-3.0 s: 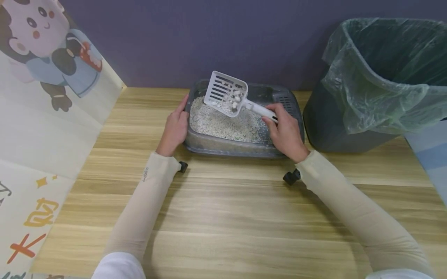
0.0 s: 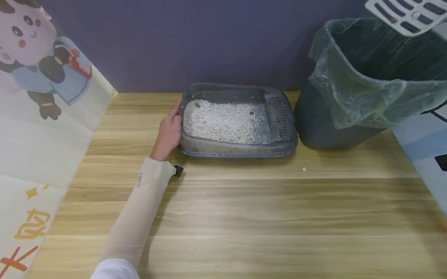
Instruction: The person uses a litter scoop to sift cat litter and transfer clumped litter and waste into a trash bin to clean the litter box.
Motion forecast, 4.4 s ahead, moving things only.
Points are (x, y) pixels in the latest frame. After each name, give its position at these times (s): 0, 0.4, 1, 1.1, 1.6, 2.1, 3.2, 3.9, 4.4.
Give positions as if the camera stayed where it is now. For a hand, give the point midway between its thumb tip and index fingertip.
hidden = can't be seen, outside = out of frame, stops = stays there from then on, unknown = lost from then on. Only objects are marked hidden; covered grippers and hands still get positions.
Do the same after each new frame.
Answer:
white slotted litter scoop: hidden (294, 48) (224, 121) (223, 120) (213, 118) (212, 113) (229, 89) (231, 92) (236, 95)

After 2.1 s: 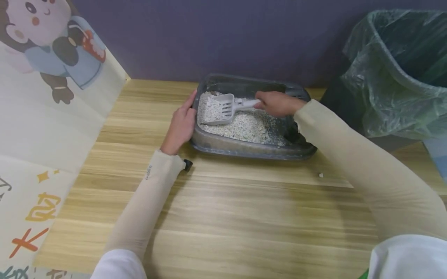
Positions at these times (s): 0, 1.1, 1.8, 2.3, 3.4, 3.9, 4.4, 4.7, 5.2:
white slotted litter scoop: (228, 108) (249, 83) (250, 87) (256, 91) hidden hidden hidden (279, 96) (240, 104)
right hand: (258, 104) (287, 105) (289, 104) (291, 105) unknown

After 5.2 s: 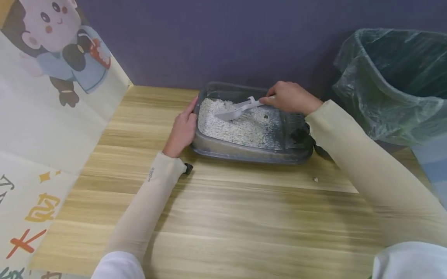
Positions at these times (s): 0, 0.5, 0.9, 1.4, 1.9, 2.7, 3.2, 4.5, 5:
white slotted litter scoop: (239, 109) (232, 109) (229, 108) (231, 101) (243, 101) (262, 100) (272, 83) hidden hidden
right hand: (267, 102) (261, 106) (258, 105) (260, 104) (278, 110) (300, 114) (317, 98) unknown

